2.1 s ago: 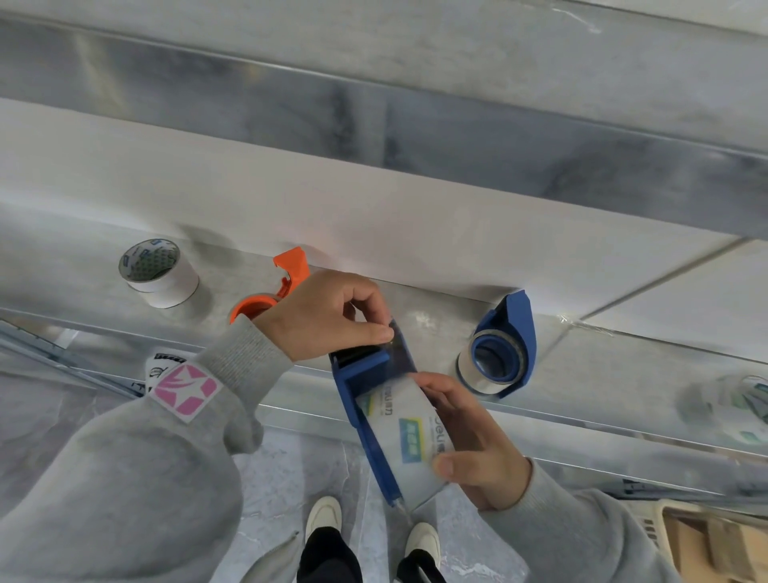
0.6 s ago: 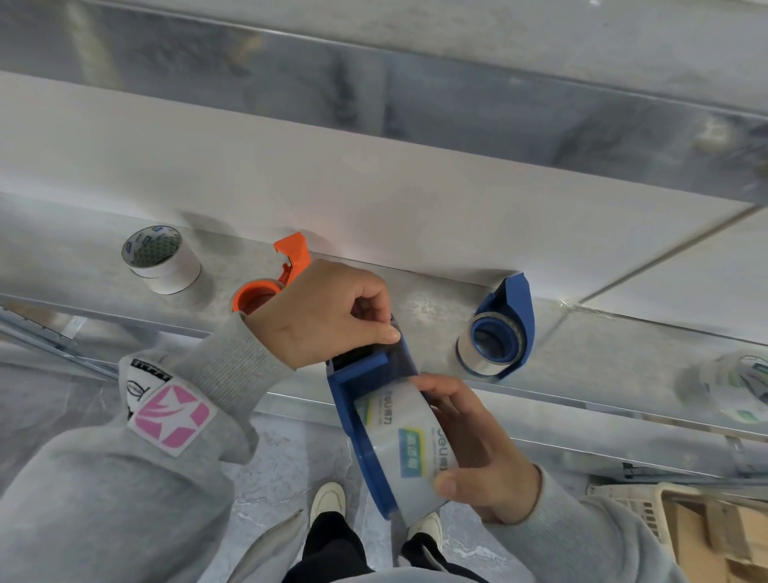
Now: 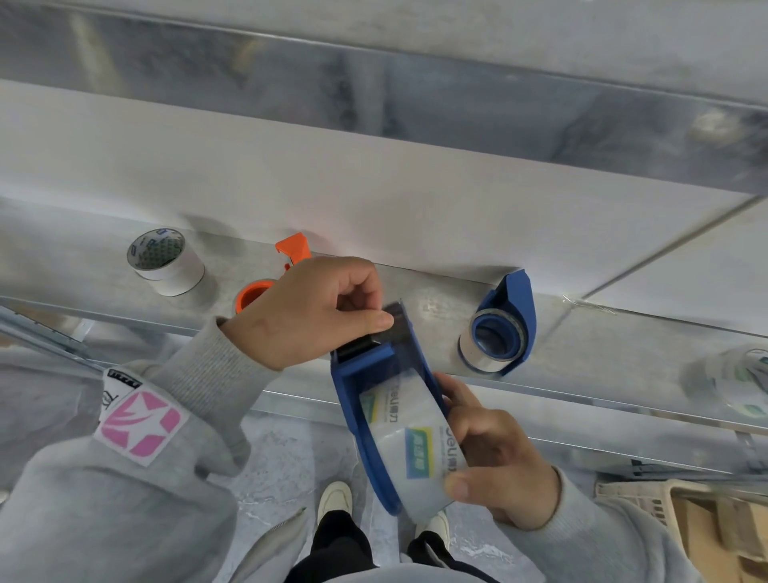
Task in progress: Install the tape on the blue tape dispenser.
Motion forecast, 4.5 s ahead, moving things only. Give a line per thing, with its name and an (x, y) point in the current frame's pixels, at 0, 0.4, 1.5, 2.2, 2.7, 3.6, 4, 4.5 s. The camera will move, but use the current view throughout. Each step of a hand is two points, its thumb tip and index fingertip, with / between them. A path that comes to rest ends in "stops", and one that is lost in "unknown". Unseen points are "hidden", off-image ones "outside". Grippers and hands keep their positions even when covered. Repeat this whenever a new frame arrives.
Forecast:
blue tape dispenser: (372, 387) (373, 391) (410, 342) (416, 341) (409, 353) (427, 359) (431, 359) (438, 360)
clear tape roll: (414, 445) (415, 453) (419, 403) (423, 413) (414, 425) (446, 429) (447, 430) (427, 422)
left hand: (388, 320)/(374, 320) (400, 323)/(376, 313) (435, 371)/(437, 349) (439, 398)/(421, 333) (436, 402)/(419, 350) (443, 369)/(434, 343) (460, 421)/(445, 352) (419, 361)/(455, 374)
right hand: (434, 474)/(444, 462) (435, 487)/(445, 465) (443, 449)/(440, 369) (442, 294)/(451, 299) (443, 301)/(451, 306) (448, 284)/(454, 293) (439, 282)/(452, 288) (456, 279)/(468, 291)

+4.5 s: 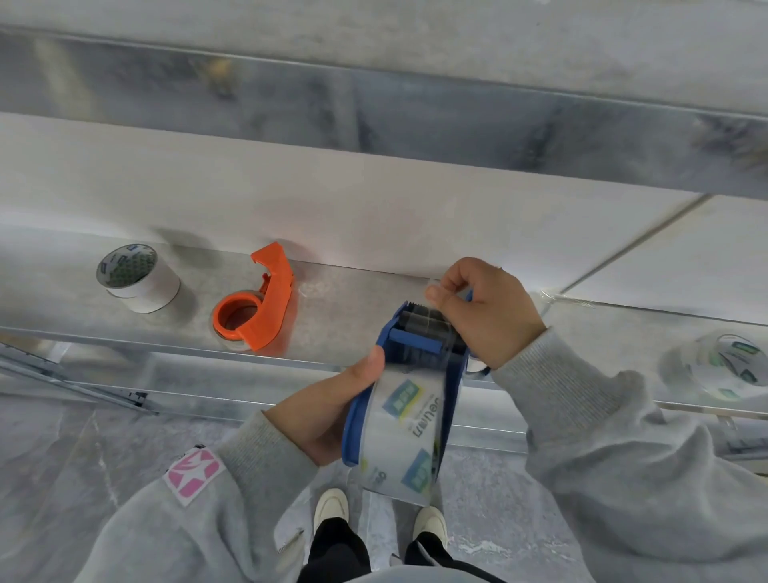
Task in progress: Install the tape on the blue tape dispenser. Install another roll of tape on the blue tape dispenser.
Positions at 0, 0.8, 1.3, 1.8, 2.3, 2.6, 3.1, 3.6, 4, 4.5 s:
blue tape dispenser: (410, 367) (424, 344) (433, 339) (422, 328) (409, 329) (389, 325) (356, 318) (366, 304) (357, 300) (355, 300)
clear tape roll: (402, 430) (407, 380) (403, 375) (380, 364) (365, 356) (360, 346) (332, 338) (349, 324) (340, 321) (336, 320)
left hand: (389, 371)/(431, 379) (441, 431)/(400, 331) (438, 425)/(400, 335) (400, 402)/(375, 323) (376, 369)/(353, 322) (353, 345)/(348, 330) (321, 337)/(329, 326) (342, 313)/(333, 334) (335, 315)/(316, 332) (397, 318)/(393, 296)
right hand: (429, 283)/(441, 295) (465, 266)/(470, 281) (488, 255)/(485, 273) (461, 285)/(459, 286) (423, 297)/(407, 301) (408, 288)/(385, 302) (366, 290)/(363, 305) (369, 307)/(374, 292) (354, 297)/(384, 278) (491, 313)/(488, 297)

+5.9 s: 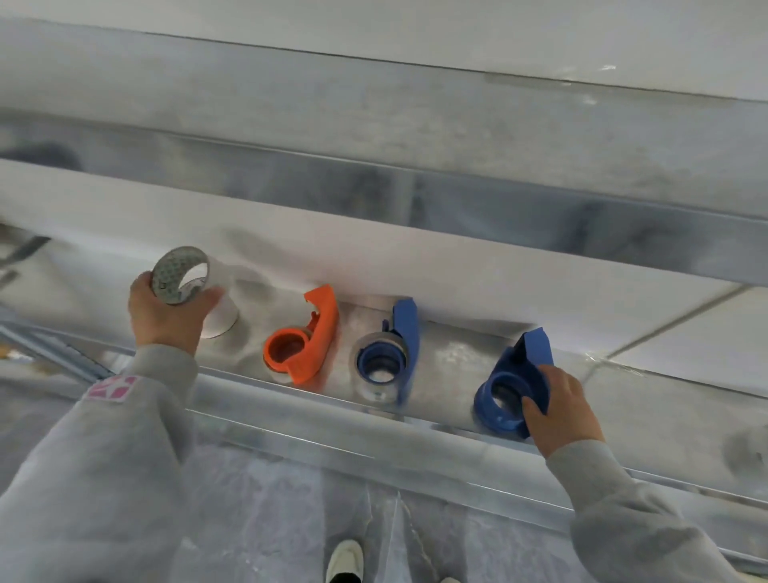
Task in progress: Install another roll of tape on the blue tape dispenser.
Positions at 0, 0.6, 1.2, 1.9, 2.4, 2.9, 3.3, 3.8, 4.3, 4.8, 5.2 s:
blue tape dispenser: (516, 385) (514, 386) (514, 384) (538, 388) (536, 386) (618, 369) stops
empty white tape core: (186, 281) (185, 286) hidden hidden hidden hidden (231, 289) stops
clear tape roll: outside outside outside outside (726, 448) (580, 418) (563, 418) (538, 437) (506, 464) (506, 419) (539, 411)
left hand: (222, 289)/(186, 281) (210, 298)/(168, 278) (259, 277)/(227, 240) (524, 396)/(510, 401) (518, 389)/(490, 386) (626, 370)/(606, 363) (592, 402)/(586, 366) (539, 385)/(557, 385) (474, 352)/(482, 363) (467, 335)/(473, 328) (492, 352)/(504, 350)
right hand: (528, 401)/(538, 370) (524, 409)/(540, 371) (521, 410)/(542, 367) (765, 465)/outside (742, 461)/(745, 458) (631, 440)/(620, 441) (580, 453)/(599, 445) (571, 476)/(572, 468) (548, 523)/(556, 499) (541, 476)/(533, 461) (585, 458)/(576, 443)

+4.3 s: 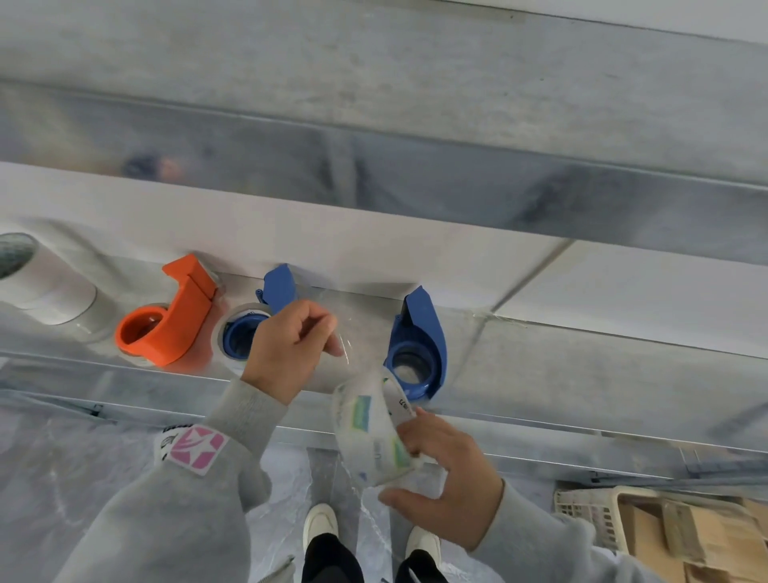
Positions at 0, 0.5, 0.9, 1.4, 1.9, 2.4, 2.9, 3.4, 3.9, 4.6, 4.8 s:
blue tape dispenser: (418, 345) (418, 345) (418, 345) (418, 345) (418, 345) (436, 336) (423, 343) (422, 348) (429, 351) (438, 353) (436, 353)
clear tape roll: (374, 427) (388, 380) (427, 364) (439, 352) (438, 348) (434, 368) (415, 370) (409, 373) (416, 376) (428, 378) (427, 378)
left hand: (327, 318)/(330, 329) (324, 300)/(329, 293) (358, 316)/(365, 313) (374, 323)/(383, 320) (376, 332)/(386, 331) (366, 340)/(375, 340) (403, 366)/(381, 381) (409, 367)/(376, 369) (407, 417)/(378, 375) (417, 413)/(396, 400) (403, 400)/(398, 399)
right hand: (377, 485)/(391, 460) (402, 435)/(391, 422) (454, 412)/(442, 399) (429, 415)/(455, 392) (418, 389)/(453, 318) (428, 412)/(451, 359) (403, 411)/(426, 384) (444, 402)/(436, 370) (448, 398)/(439, 369) (459, 395)/(450, 376) (457, 393)/(448, 381)

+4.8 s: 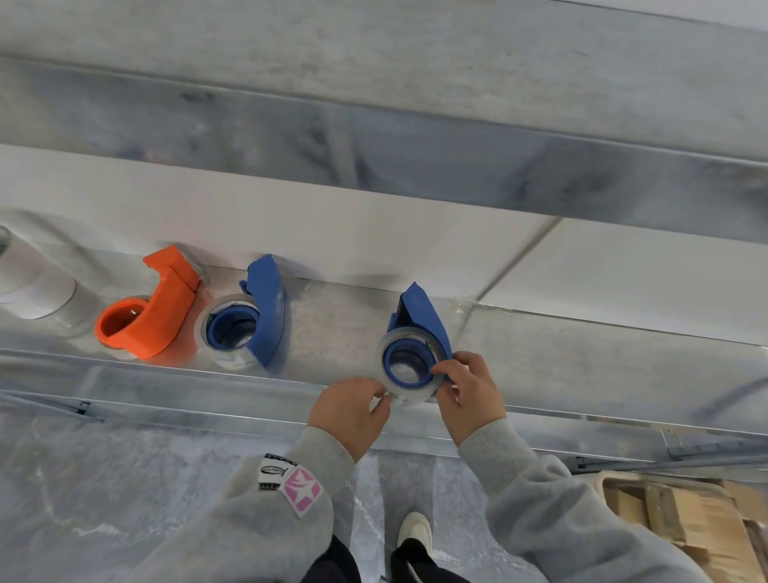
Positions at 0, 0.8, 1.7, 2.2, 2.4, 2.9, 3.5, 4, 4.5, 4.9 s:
blue tape dispenser: (416, 337) (425, 335) (430, 333) (417, 338) (415, 336) (439, 344) (407, 339) (390, 340) (408, 343) (420, 345)
clear tape roll: (409, 363) (414, 369) (417, 366) (408, 375) (400, 373) (417, 419) (402, 412) (407, 405) (415, 410) (421, 411)
left hand: (389, 388)/(384, 388) (360, 333)/(348, 343) (373, 335)/(366, 326) (429, 365)/(430, 369) (422, 355)/(426, 366) (437, 398)/(436, 423) (437, 422)/(429, 435) (441, 430)/(406, 435) (458, 432)/(420, 420) (456, 432)/(419, 429)
right hand: (442, 380)/(433, 369) (458, 379)/(446, 386) (458, 377)/(448, 380) (432, 414)/(433, 405) (420, 417)/(423, 400) (475, 363)/(481, 359) (446, 362)/(432, 348) (423, 368)/(448, 321) (447, 370)/(472, 355) (460, 366)/(482, 358)

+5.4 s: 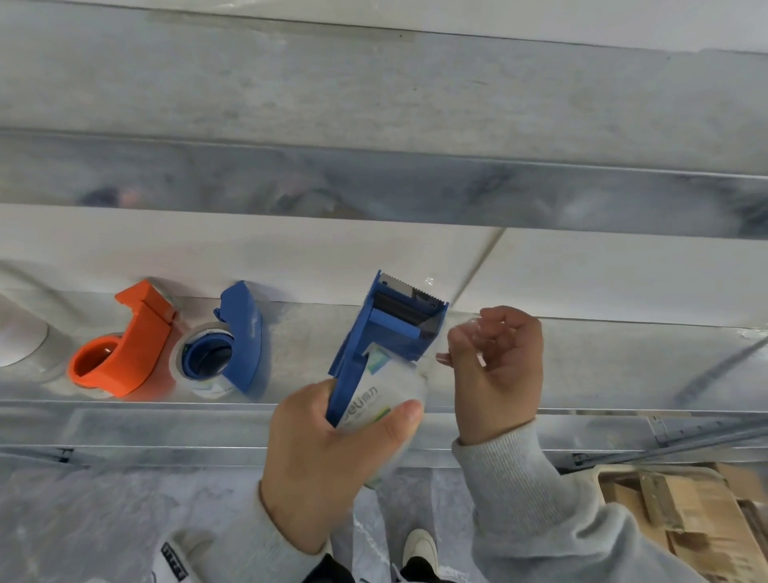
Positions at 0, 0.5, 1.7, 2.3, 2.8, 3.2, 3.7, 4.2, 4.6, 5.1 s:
blue tape dispenser: (386, 334) (389, 341) (394, 353) (394, 358) (399, 366) (399, 373) (397, 367) (405, 369) (414, 365) (396, 348)
clear tape roll: (384, 400) (382, 405) (375, 412) (376, 411) (377, 424) (379, 428) (379, 428) (381, 436) (366, 400) (355, 376)
left hand: (414, 407)/(385, 446) (420, 419)/(373, 454) (402, 453)/(394, 379) (391, 475)/(389, 365) (381, 488)/(389, 386) (388, 486)/(401, 372) (380, 496)/(391, 356) (391, 516)/(393, 436) (374, 464)/(380, 434) (362, 424)/(372, 388)
right hand: (457, 333)/(484, 315) (436, 302)/(459, 286) (436, 307)/(448, 317) (438, 308)/(456, 321) (441, 307)/(462, 316) (438, 293)/(455, 303) (439, 297)/(450, 306) (449, 291)/(457, 298) (425, 306)/(412, 309) (436, 297)/(411, 314)

